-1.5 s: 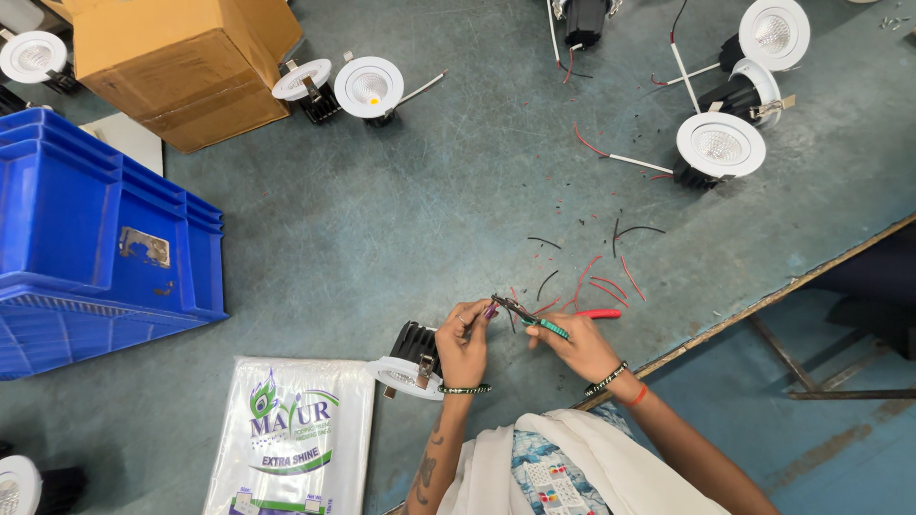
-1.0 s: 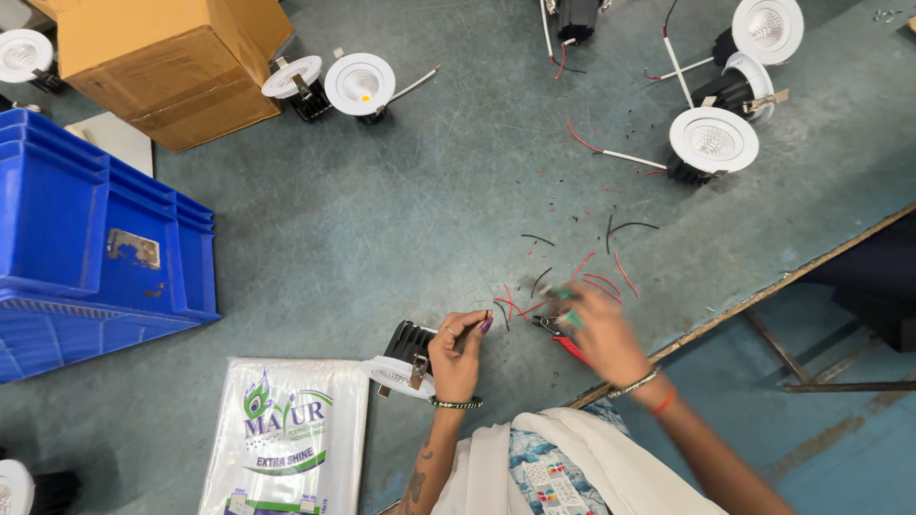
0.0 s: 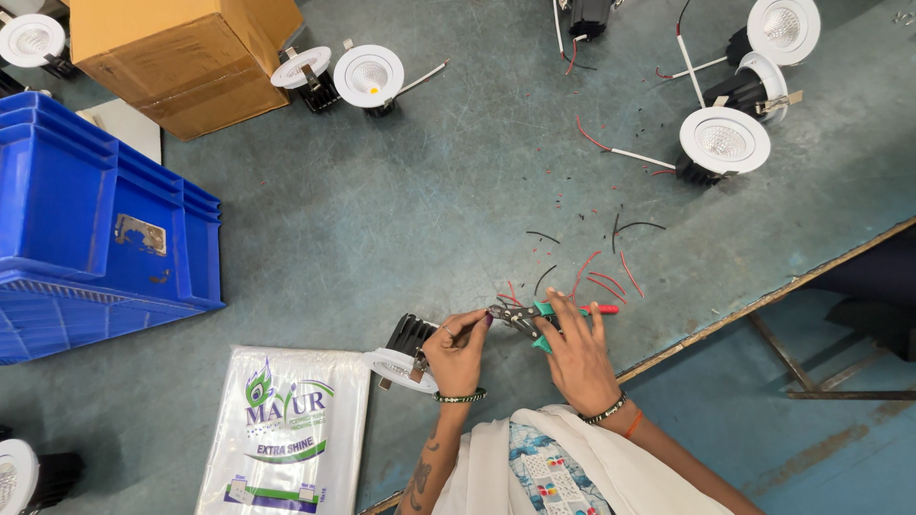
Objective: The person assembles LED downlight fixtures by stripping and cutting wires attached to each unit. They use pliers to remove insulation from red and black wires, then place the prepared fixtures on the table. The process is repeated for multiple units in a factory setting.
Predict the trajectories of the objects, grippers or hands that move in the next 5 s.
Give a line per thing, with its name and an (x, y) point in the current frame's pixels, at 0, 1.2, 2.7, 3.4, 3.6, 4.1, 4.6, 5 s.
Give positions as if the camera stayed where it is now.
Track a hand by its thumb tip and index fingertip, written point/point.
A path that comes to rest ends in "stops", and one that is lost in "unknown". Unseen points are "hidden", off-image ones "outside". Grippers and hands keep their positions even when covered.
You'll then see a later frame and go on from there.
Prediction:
green-handled wire stripper: (528, 322) (537, 321) (593, 239) (600, 239) (598, 233) (597, 241) (600, 244) (609, 244)
white LED downlight with black heatsink: (408, 356) (411, 358) (441, 62) (407, 15) (392, 42) stops
white LED downlight with black heatsink: (588, 14) (588, 14) (588, 14) (588, 14) (588, 14) (576, 23) (457, 234) (431, 299)
left hand: (485, 320)/(483, 311) (488, 322)/(489, 307) (424, 57)/(410, 54) (418, 23)/(422, 32) (461, 25)/(468, 36) (544, 82)/(534, 87) (423, 320)/(422, 336) (394, 346)/(362, 313)
right hand: (550, 350)/(537, 317) (541, 330)/(546, 325) (599, 258)/(604, 235) (612, 227)/(624, 220) (614, 223)/(625, 218) (607, 238)/(612, 238) (605, 273)/(611, 249) (608, 267)/(621, 252)

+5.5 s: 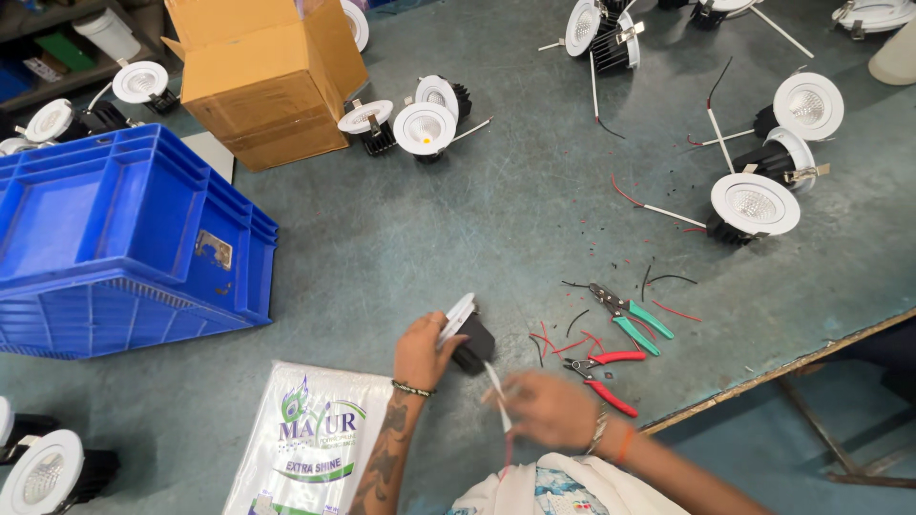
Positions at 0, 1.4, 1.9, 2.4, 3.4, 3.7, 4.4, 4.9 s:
white LED downlight with black heatsink: (467, 333) (488, 366) (493, 369) (489, 365) (501, 342) stops
left hand: (465, 338)/(446, 323) (563, 393)/(573, 363) (578, 388)/(581, 382) (568, 381)/(571, 378) (566, 376)/(565, 374) (562, 377)/(563, 368) (552, 379)/(561, 366) (553, 380)/(562, 370)
right hand: (521, 423)/(507, 393) (587, 379)/(586, 371) (595, 403)/(606, 345) (600, 395)/(606, 341) (596, 385)/(607, 365) (596, 393)/(607, 373) (586, 405)/(599, 372) (587, 407)/(597, 368)

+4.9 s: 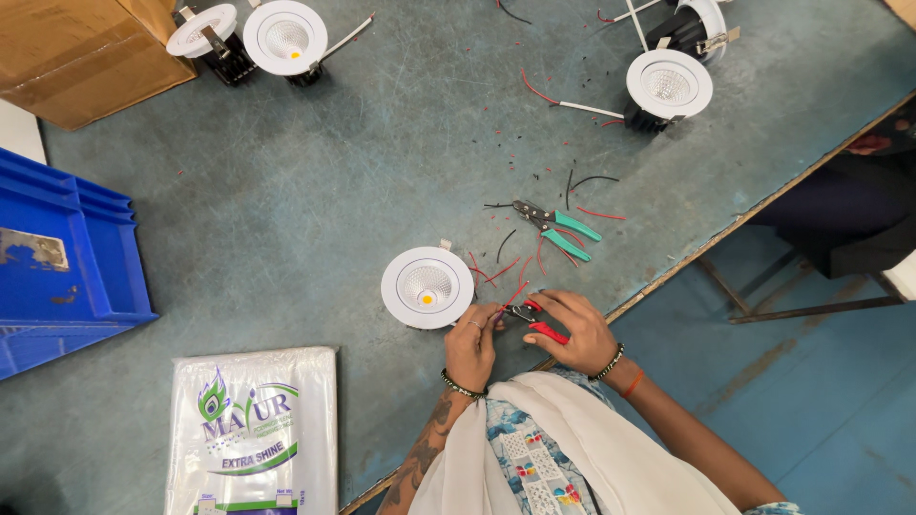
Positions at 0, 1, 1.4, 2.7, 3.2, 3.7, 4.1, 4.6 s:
green-handled wire stripper: (555, 226) (555, 226) (555, 226) (555, 226) (539, 225) (537, 225) (544, 228) (481, 301)
red-handled cutting pliers: (535, 319) (547, 288) (554, 293) stops
white LED downlight with black heatsink: (428, 288) (423, 290) (423, 290) (400, 288) (373, 316) (382, 296) stops
left hand: (489, 318)/(498, 307) (494, 324)/(503, 310) (490, 322)/(493, 306) (468, 324)/(471, 318) (440, 321)/(440, 314) (435, 315)/(436, 310) (435, 311)/(437, 304) (434, 311)/(437, 298)
right hand: (527, 341)/(534, 297) (539, 296)/(550, 270) (509, 318)/(507, 308) (441, 296)/(427, 282) (538, 247)/(546, 229) (556, 238)/(563, 224) (539, 248)/(523, 235) (511, 323)/(477, 297)

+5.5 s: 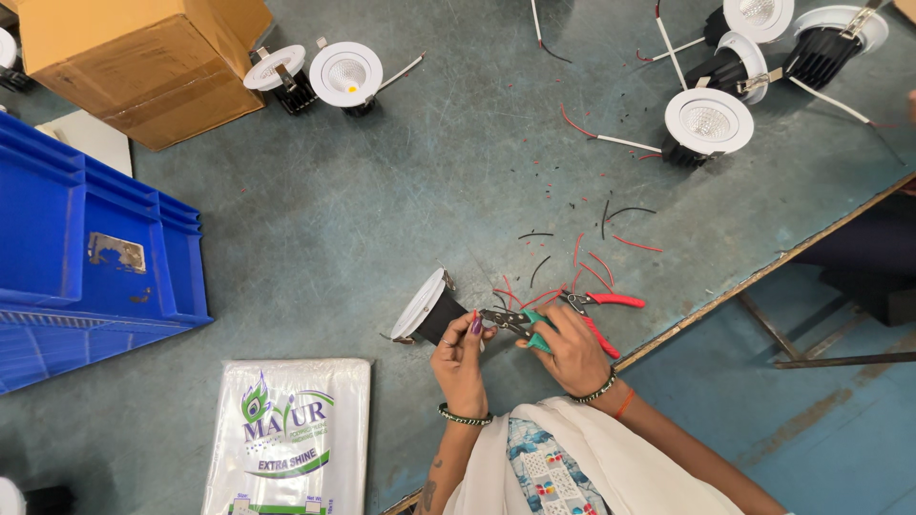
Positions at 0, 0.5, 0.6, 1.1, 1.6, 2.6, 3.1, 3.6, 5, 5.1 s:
green-handled wire stripper: (520, 325) (522, 328) (522, 328) (531, 321) (559, 288) (525, 317) (526, 316) (527, 323) (629, 261) (626, 262)
white LED downlight with black heatsink: (429, 309) (429, 311) (429, 311) (429, 311) (433, 311) (433, 309) (432, 307) (433, 308) (414, 319) (411, 317)
left hand: (475, 327)/(477, 315) (479, 323)/(480, 311) (479, 321)/(480, 309) (481, 325)/(484, 314) (479, 323)/(484, 310) (483, 324)/(483, 310) (482, 323)/(483, 310) (484, 324)/(484, 310) (374, 331)/(387, 347) (371, 322)/(395, 349)
right hand: (522, 348)/(534, 329) (522, 344)/(527, 333) (523, 343)/(521, 332) (530, 339)/(554, 327) (549, 308)/(541, 313) (567, 344)/(529, 315) (565, 341)/(535, 312) (528, 350)/(544, 328) (621, 273)/(638, 263) (619, 273)/(636, 262)

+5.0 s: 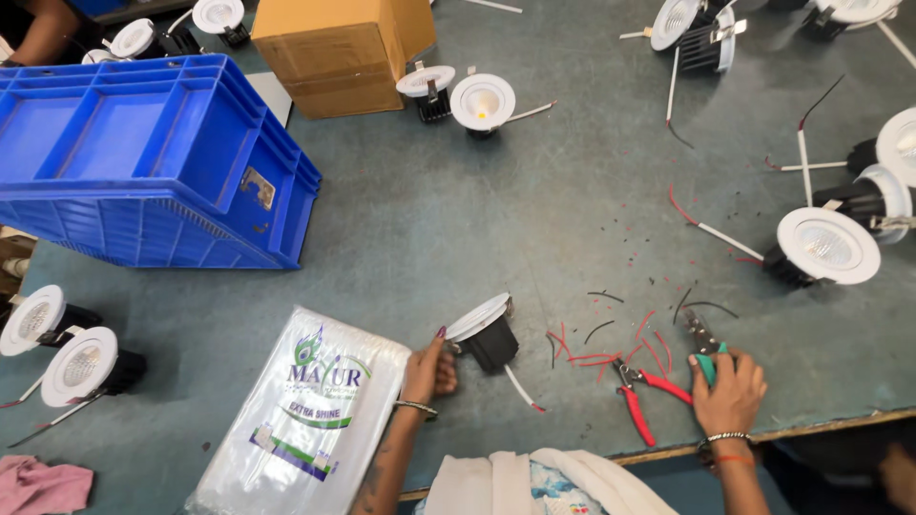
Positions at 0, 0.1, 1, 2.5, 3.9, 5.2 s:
green-handled wire stripper: (706, 351) (701, 350) (694, 347) (701, 354) (743, 357) (612, 388)
white LED downlight with black heatsink: (485, 332) (483, 329) (543, 83) (541, 72) stops
white LED downlight with black heatsink: (823, 249) (823, 249) (823, 249) (711, 204) (505, 273) (517, 314)
left hand: (440, 335)/(445, 354) (440, 326)/(451, 359) (538, 102)/(540, 118) (672, 222)/(668, 232) (544, 361)/(546, 357) (565, 369)/(576, 360)
right hand: (692, 362)/(713, 358) (690, 361)/(711, 357) (689, 341)/(706, 338) (693, 374)/(712, 361) (723, 364)/(740, 369) (625, 422)/(612, 384)

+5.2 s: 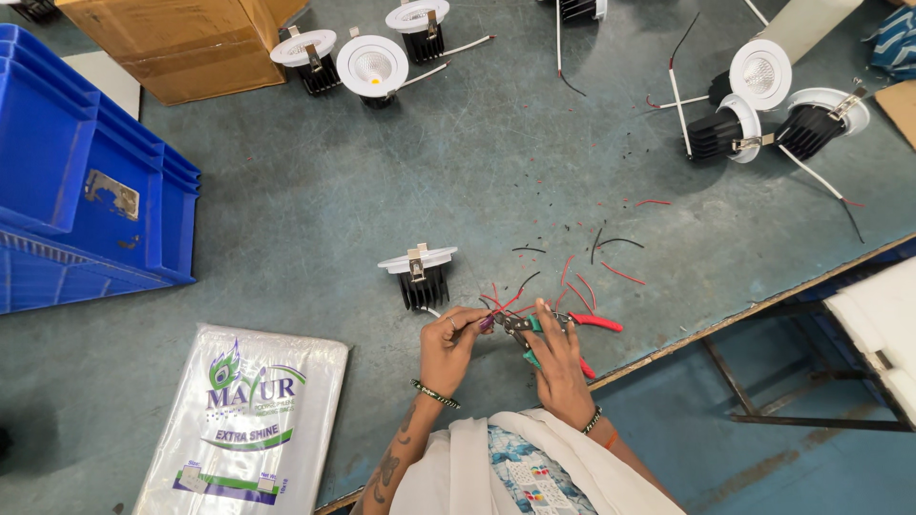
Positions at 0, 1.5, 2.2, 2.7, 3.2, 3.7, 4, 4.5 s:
green-handled wire stripper: (525, 333) (549, 343) (626, 278) stops
red-handled cutting pliers: (584, 330) (584, 330) (584, 330) (575, 326) (548, 335) (518, 345) (497, 352) (510, 341)
white LED downlight with black heatsink: (421, 275) (416, 272) (425, 267) (423, 271) (396, 276) (418, 279) (403, 275) (419, 269)
left hand: (479, 323)/(488, 313) (484, 328)/(491, 319) (481, 323)/(486, 317) (476, 326)/(482, 321) (460, 329)/(463, 325) (482, 333)/(481, 327) (464, 325)/(470, 316) (470, 323)/(479, 313)
right hand: (540, 362)/(524, 329) (558, 359)/(543, 327) (579, 328)/(599, 292) (575, 344)/(588, 309) (493, 285)/(501, 261) unknown

